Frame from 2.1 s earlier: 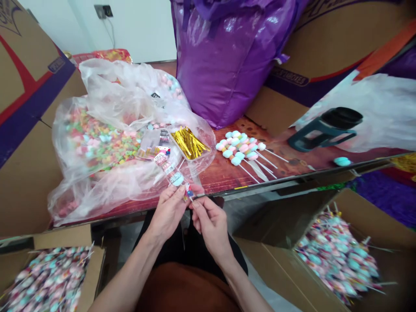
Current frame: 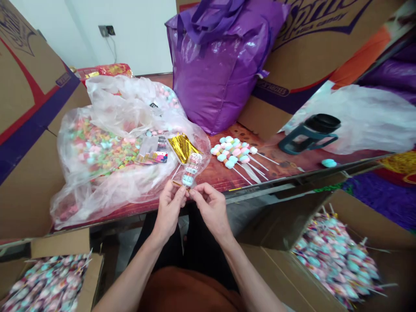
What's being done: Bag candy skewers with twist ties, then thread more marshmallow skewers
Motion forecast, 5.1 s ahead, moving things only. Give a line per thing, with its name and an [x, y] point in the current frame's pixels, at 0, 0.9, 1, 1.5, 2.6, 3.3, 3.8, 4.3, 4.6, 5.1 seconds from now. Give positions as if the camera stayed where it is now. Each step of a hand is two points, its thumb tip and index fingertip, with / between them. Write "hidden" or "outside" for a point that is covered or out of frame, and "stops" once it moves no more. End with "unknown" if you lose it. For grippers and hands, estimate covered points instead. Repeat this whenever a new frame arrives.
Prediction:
wrapped marshmallow skewer: [191, 171] [195, 176] [197, 175] [210, 183] hidden hidden hidden hidden hidden hidden
gold twist tie: [180, 185] [196, 198] [198, 198] [206, 206] hidden hidden hidden hidden hidden hidden
clear printed candy wrapper: hidden hidden hidden hidden [153, 154] [181, 180] [169, 185] [191, 185] [187, 178] [175, 178]
pastel marshmallow skewer: hidden hidden hidden hidden hidden hidden hidden [227, 157] [226, 157] [213, 186]
left hand: [188, 186]/[185, 190] [196, 193]/[190, 195] [197, 194]/[191, 194] [194, 184]/[208, 196] [157, 150]/[159, 150] [182, 181]/[177, 180] [177, 182]/[173, 182] [183, 179]/[179, 181] [176, 170]/[173, 178] [163, 169]/[162, 179]
right hand: [190, 190]/[191, 196] [204, 197]/[198, 199] [205, 200]/[196, 195] [211, 201]/[209, 212] [295, 231]/[295, 234] [184, 179]/[181, 183] [183, 189]/[183, 194] [209, 182]/[212, 202] [233, 167]/[233, 167] [229, 203]/[226, 205]

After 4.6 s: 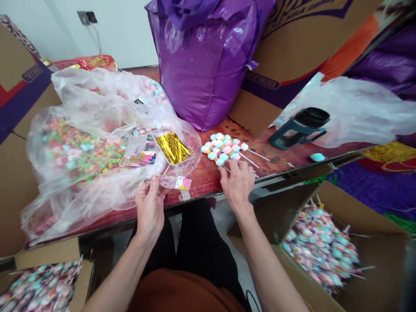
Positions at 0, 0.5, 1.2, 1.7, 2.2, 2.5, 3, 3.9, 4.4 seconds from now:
clear printed candy wrapper: [173, 182] [161, 182] [158, 188] [159, 190] [159, 190] [165, 190] [166, 187] [161, 185] [158, 186]
pastel marshmallow skewer: [214, 156] [199, 191] [186, 207] [177, 206] [181, 205] [178, 203] [173, 200] [164, 195] [159, 194]
left hand: [160, 174]/[158, 182] [145, 174]/[147, 184] [141, 180]/[143, 187] [148, 183]/[151, 183] [162, 183]/[162, 187] [166, 184]/[167, 186] [171, 189]/[173, 190] [168, 187]/[172, 189] [163, 184]/[166, 187]
right hand: [223, 166]/[223, 166] [217, 206]/[214, 209] [211, 220]/[206, 223] [201, 216]/[196, 221] [206, 215]/[198, 217] [200, 218]/[192, 219] [193, 214]/[185, 215] [184, 215]/[180, 224] [182, 216]/[179, 224]

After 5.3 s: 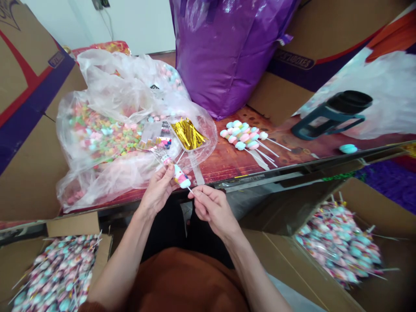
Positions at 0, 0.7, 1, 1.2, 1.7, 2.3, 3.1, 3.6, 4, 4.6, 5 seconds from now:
clear printed candy wrapper: [170, 166] [170, 165] [169, 159] [167, 156] [146, 152] [164, 147] [173, 146] [198, 157] [208, 166] [205, 163] [218, 164]
pastel marshmallow skewer: [176, 172] [171, 165] [169, 159] [167, 156] [146, 152] [164, 149] [173, 148] [198, 158] [208, 167] [205, 164] [218, 165]
gold twist tie: hidden hidden hidden hidden hidden [202, 133] [192, 150] [183, 170] [201, 187] [205, 188] [214, 187]
left hand: [177, 164]/[179, 170] [178, 164]/[181, 169] [181, 168]/[186, 174] [181, 171]/[185, 174] [157, 166]/[162, 167] [163, 163]/[162, 167] [173, 163]/[166, 165] [194, 172]/[188, 176] [204, 184]/[196, 188] [206, 182]/[197, 184] [218, 186]/[209, 186]
right hand: [192, 190]/[189, 198] [186, 193]/[186, 204] [183, 191]/[183, 201] [181, 187]/[179, 197] [169, 175]/[172, 189] [210, 136]/[209, 138] [195, 150]/[192, 154] [194, 175]/[195, 183] [204, 186]/[209, 193] [211, 185]/[205, 190] [218, 190]/[207, 192]

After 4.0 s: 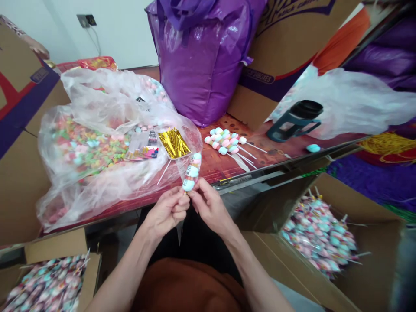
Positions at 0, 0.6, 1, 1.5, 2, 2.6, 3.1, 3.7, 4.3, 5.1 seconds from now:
clear printed candy wrapper: [192, 172] [189, 169] [201, 170] [243, 201] hidden hidden hidden hidden hidden hidden
pastel marshmallow skewer: [192, 173] [189, 170] [201, 171] [243, 204] hidden hidden hidden hidden hidden hidden
gold twist tie: [187, 192] [190, 194] [198, 192] hidden hidden hidden hidden hidden hidden hidden
clear printed candy wrapper: hidden hidden hidden hidden hidden [144, 147] [178, 178] [194, 183] [195, 169] [186, 169]
pastel marshmallow skewer: hidden hidden hidden hidden hidden hidden [217, 145] [217, 145] [218, 145] [222, 179]
left hand: [189, 190]/[182, 194] [190, 188]/[183, 190] [201, 190]/[194, 191] [240, 209]/[237, 222] [230, 194]/[232, 193] [146, 143]/[147, 145] [175, 179]/[170, 181] [186, 176]/[183, 185] [185, 163]/[179, 170] [176, 163]/[173, 171]
right hand: [189, 191]/[194, 198] [195, 190]/[190, 195] [201, 195]/[193, 197] [251, 214]/[242, 219] [299, 226]/[298, 228] [206, 202]/[205, 200] [185, 179]/[183, 183] [211, 179]/[208, 193] [242, 154]/[241, 155] [244, 194]/[239, 194]

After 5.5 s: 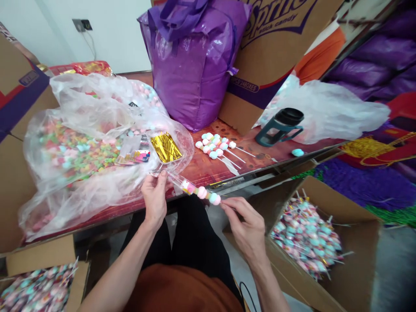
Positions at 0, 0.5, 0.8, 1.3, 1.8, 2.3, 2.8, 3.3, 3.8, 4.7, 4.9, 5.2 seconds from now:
pastel marshmallow skewer: [202, 192] [195, 189] [192, 190] [193, 190] [191, 191] [197, 193] [195, 193] [194, 193] [194, 193] [186, 190] [188, 190] [192, 195]
left hand: [167, 171]/[163, 176] [171, 172]/[166, 173] [179, 176]/[169, 177] [183, 177]/[178, 177] [181, 176]/[178, 175] [186, 178]/[184, 179] [188, 179]/[187, 179] [185, 177]/[186, 180] [188, 181]/[188, 182] [187, 181]/[183, 180] [187, 182]/[182, 180] [189, 185]/[186, 183]
right hand: [223, 204]/[218, 205] [215, 204]/[209, 205] [211, 206]/[206, 207] [213, 204]/[205, 204] [210, 206]/[202, 208] [219, 204]/[211, 206] [211, 209]/[205, 212] [211, 207]/[205, 211] [214, 206]/[205, 210] [198, 206]/[201, 193] [194, 206]/[197, 191] [192, 199]/[195, 193]

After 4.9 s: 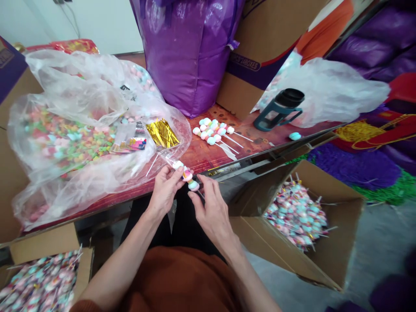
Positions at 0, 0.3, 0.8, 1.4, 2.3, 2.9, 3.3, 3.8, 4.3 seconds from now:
pastel marshmallow skewer: [187, 175] [191, 180] [194, 180] [193, 178] [185, 179] [184, 180] [183, 177] [182, 178] [179, 172]
left hand: [185, 167]/[181, 166] [188, 170]/[185, 169] [193, 173]/[189, 173] [193, 174]/[189, 171] [182, 165]/[181, 169] [181, 166]/[181, 170] [188, 173]/[191, 177] [184, 168]/[187, 174] [185, 171]/[190, 178]
right hand: [193, 191]/[196, 176] [191, 184]/[193, 178] [197, 183]/[193, 182] [196, 183]/[194, 182] [198, 197]/[197, 193] [200, 198]/[193, 204] [194, 191]/[185, 192] [194, 200]/[188, 201] [191, 200]/[187, 210]

